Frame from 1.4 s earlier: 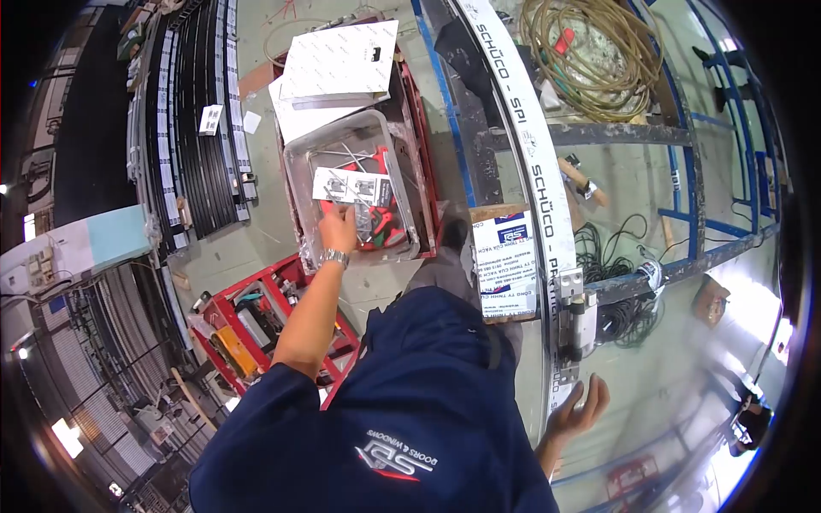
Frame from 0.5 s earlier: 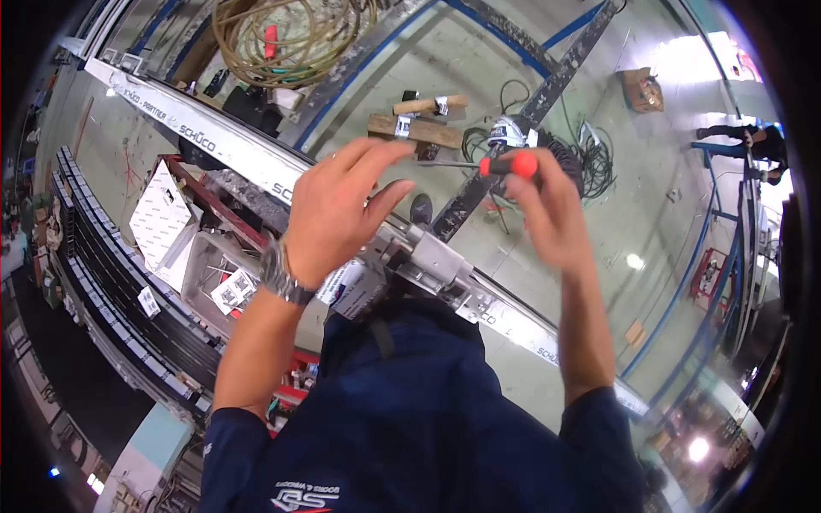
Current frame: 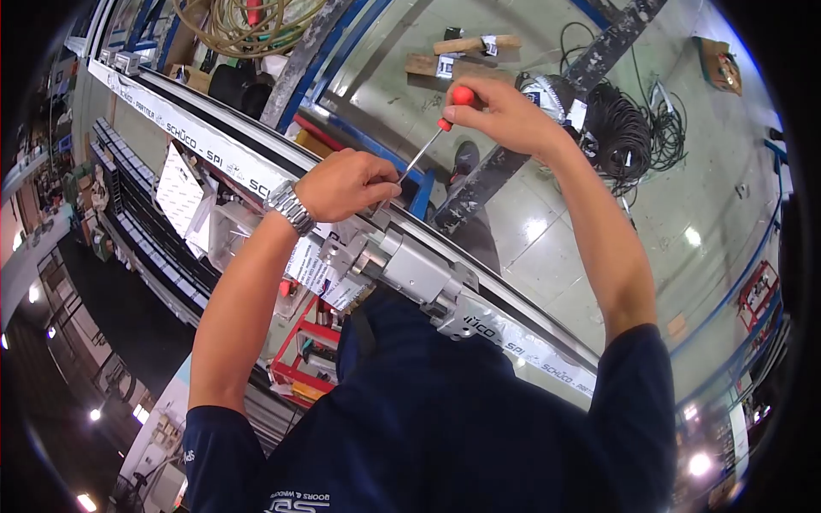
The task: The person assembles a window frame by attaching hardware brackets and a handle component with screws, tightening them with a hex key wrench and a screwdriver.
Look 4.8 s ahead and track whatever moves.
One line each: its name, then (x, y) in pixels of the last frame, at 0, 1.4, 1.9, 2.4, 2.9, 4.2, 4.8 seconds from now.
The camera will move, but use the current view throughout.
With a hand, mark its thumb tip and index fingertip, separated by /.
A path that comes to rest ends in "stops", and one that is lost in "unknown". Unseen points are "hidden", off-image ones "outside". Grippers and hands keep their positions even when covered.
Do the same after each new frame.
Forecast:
red and black T-handle hex key: (444, 126) (434, 120) (426, 121) (486, 121) (549, 215) (543, 206) (535, 199)
left hand: (398, 192)/(387, 195) (396, 188)/(389, 187) (391, 189)/(383, 190) (427, 194)/(420, 185) (503, 260)/(489, 252) (506, 258)/(489, 256) (496, 254)/(478, 251)
right hand: (445, 113)/(457, 112) (428, 97)/(442, 92) (419, 93)/(439, 95) (482, 85)/(495, 86) (552, 186)/(560, 185) (548, 186)/(554, 176) (541, 176)/(553, 174)

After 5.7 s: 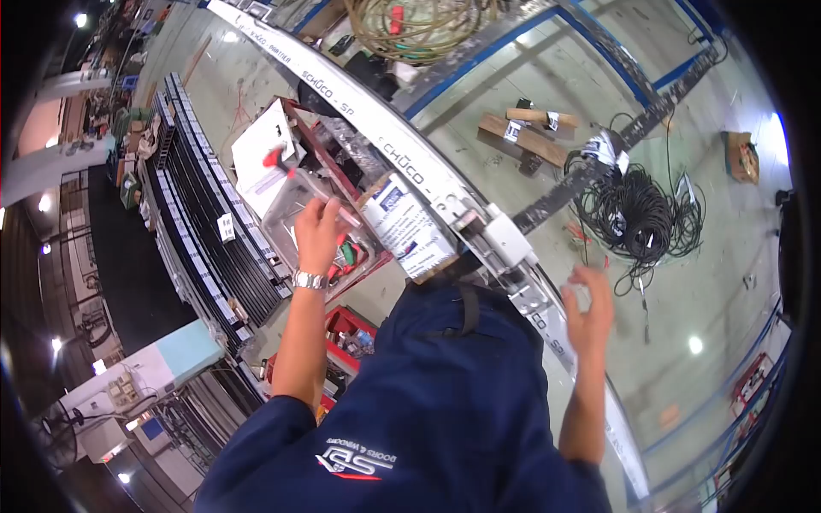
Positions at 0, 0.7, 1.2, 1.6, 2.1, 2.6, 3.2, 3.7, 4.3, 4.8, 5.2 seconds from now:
silver metal hinge assembly: (502, 244) (502, 246) (508, 235) (510, 234) (524, 220) (510, 232) (505, 236) (502, 244) (506, 233) (513, 220) (507, 219)
left hand: (334, 201)/(339, 207) (442, 220)/(469, 209) (483, 217)/(496, 196) (474, 225)/(497, 197) (491, 214)/(503, 189) (477, 225)/(499, 198) (472, 229)/(497, 204) (473, 224)/(499, 202) (492, 194)/(452, 168) (503, 183)/(486, 203) (498, 184)/(488, 203)
right hand: (566, 290)/(577, 270) (524, 309)/(542, 291) (518, 281)/(550, 260) (516, 276)/(546, 256) (527, 259)/(551, 240) (517, 275)/(547, 254) (515, 279)/(544, 259) (515, 284)/(539, 259) (540, 269)/(543, 254) (533, 271)/(525, 254) (529, 277)/(522, 256)

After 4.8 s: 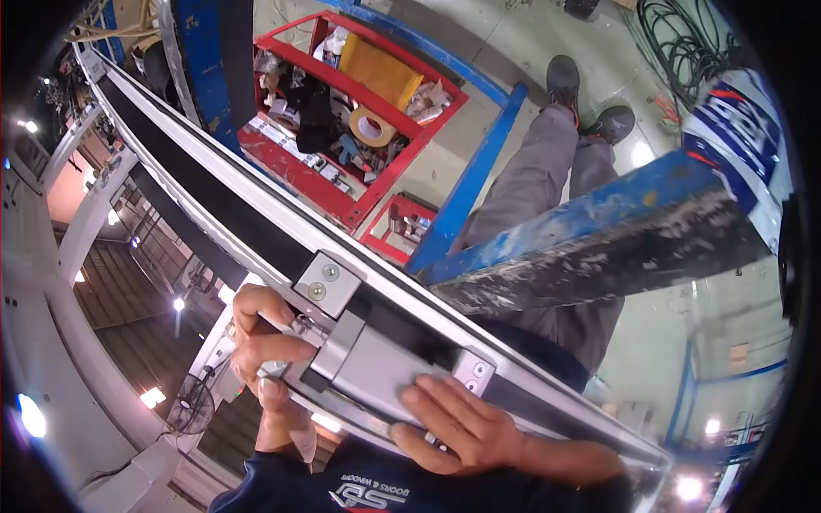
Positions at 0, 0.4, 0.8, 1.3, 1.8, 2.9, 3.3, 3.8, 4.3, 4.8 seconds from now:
silver metal hinge assembly: (375, 374) (364, 361) (361, 364) (359, 369) (386, 378) (390, 378) (376, 375) (369, 380) (369, 373) (372, 372)
left hand: (274, 399)/(312, 350) (278, 383)/(316, 351) (281, 385)/(319, 349) (283, 394)/(315, 354) (262, 390)/(305, 351) (272, 381)/(301, 346) (280, 377)/(315, 348) (270, 404)/(310, 359) (285, 379)/(320, 338) (291, 404)/(314, 360)
right hand: (416, 439)/(399, 424) (415, 437)/(396, 423) (413, 435)/(397, 422) (412, 430)/(393, 424) (474, 420)/(471, 397) (429, 440)/(427, 434) (435, 432)/(433, 428) (432, 438)/(424, 433) (439, 425)/(434, 420) (437, 439)/(423, 435)

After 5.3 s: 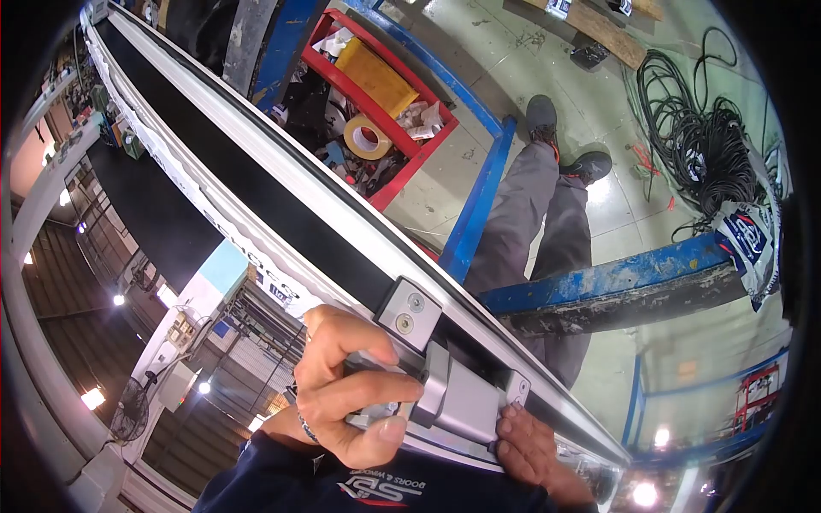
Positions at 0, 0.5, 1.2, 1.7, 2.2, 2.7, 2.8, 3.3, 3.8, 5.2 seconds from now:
red and black T-handle hex key: hidden hidden hidden hidden hidden (126, 336) (88, 438) (601, 260) (596, 281) (623, 287)
left hand: (401, 426)/(414, 384) (400, 434)/(412, 394) (359, 433)/(325, 408) (289, 380)/(277, 364) (294, 199)/(297, 203) (189, 371)/(196, 360) (214, 469)/(216, 451) (474, 324)/(477, 301) (474, 320)/(464, 291) (493, 338)/(477, 297)
right hand: (491, 445)/(494, 443) (487, 449)/(488, 450) (471, 451)/(447, 460) (453, 436)/(442, 465) (462, 439)/(503, 464) unknown

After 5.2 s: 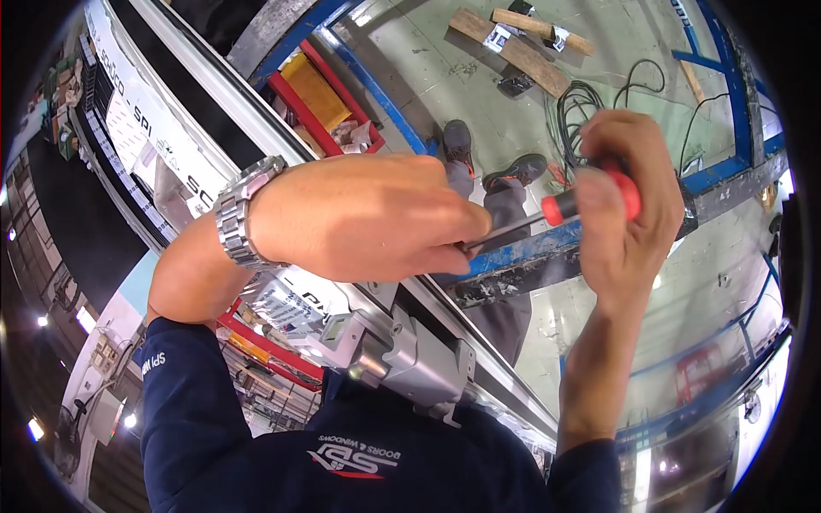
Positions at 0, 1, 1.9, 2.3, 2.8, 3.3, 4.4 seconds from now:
red and black T-handle hex key: (552, 210) (537, 187) (533, 189) (541, 220) (538, 194) (542, 196) (555, 214)
left hand: (462, 271)/(447, 241) (444, 247)/(435, 225) (452, 247)/(425, 241) (448, 265)/(422, 244) (460, 255)/(421, 238) (453, 253)/(423, 236) (439, 274)/(439, 257)
right hand: (576, 157)/(585, 143) (541, 110)/(563, 148) (539, 94)/(561, 141) (562, 121)/(580, 177) (601, 155)/(574, 119) (574, 178)/(541, 129) (584, 201)/(552, 168)

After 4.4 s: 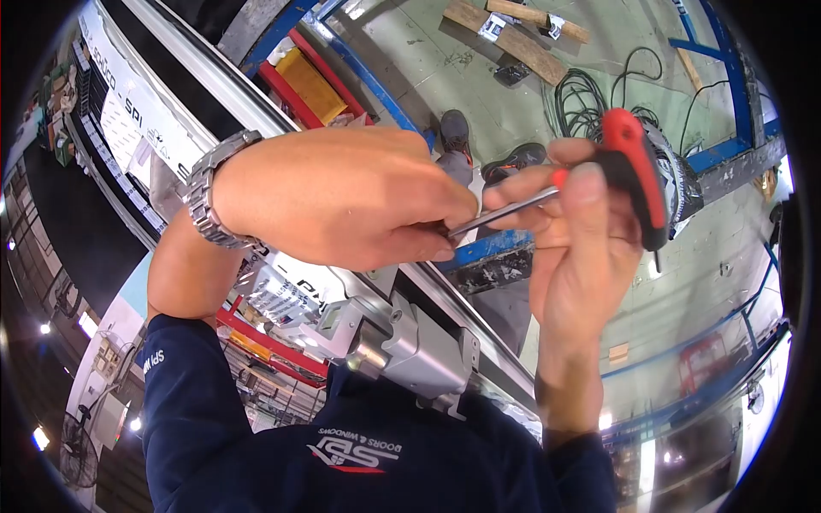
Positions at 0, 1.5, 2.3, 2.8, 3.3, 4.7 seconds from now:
red and black T-handle hex key: (559, 185) (181, 247) hidden hidden hidden hidden
left hand: (439, 254)/(438, 236) (199, 266)/(203, 259) (317, 356)/(352, 366) (320, 353)/(358, 361) (332, 377)/(355, 333) (366, 380)/(410, 364)
right hand: (590, 168)/(554, 138) (412, 404)/(446, 416) (416, 420)/(460, 419) (412, 424)/(495, 376) (429, 437)/(498, 354) (422, 407)/(473, 408)

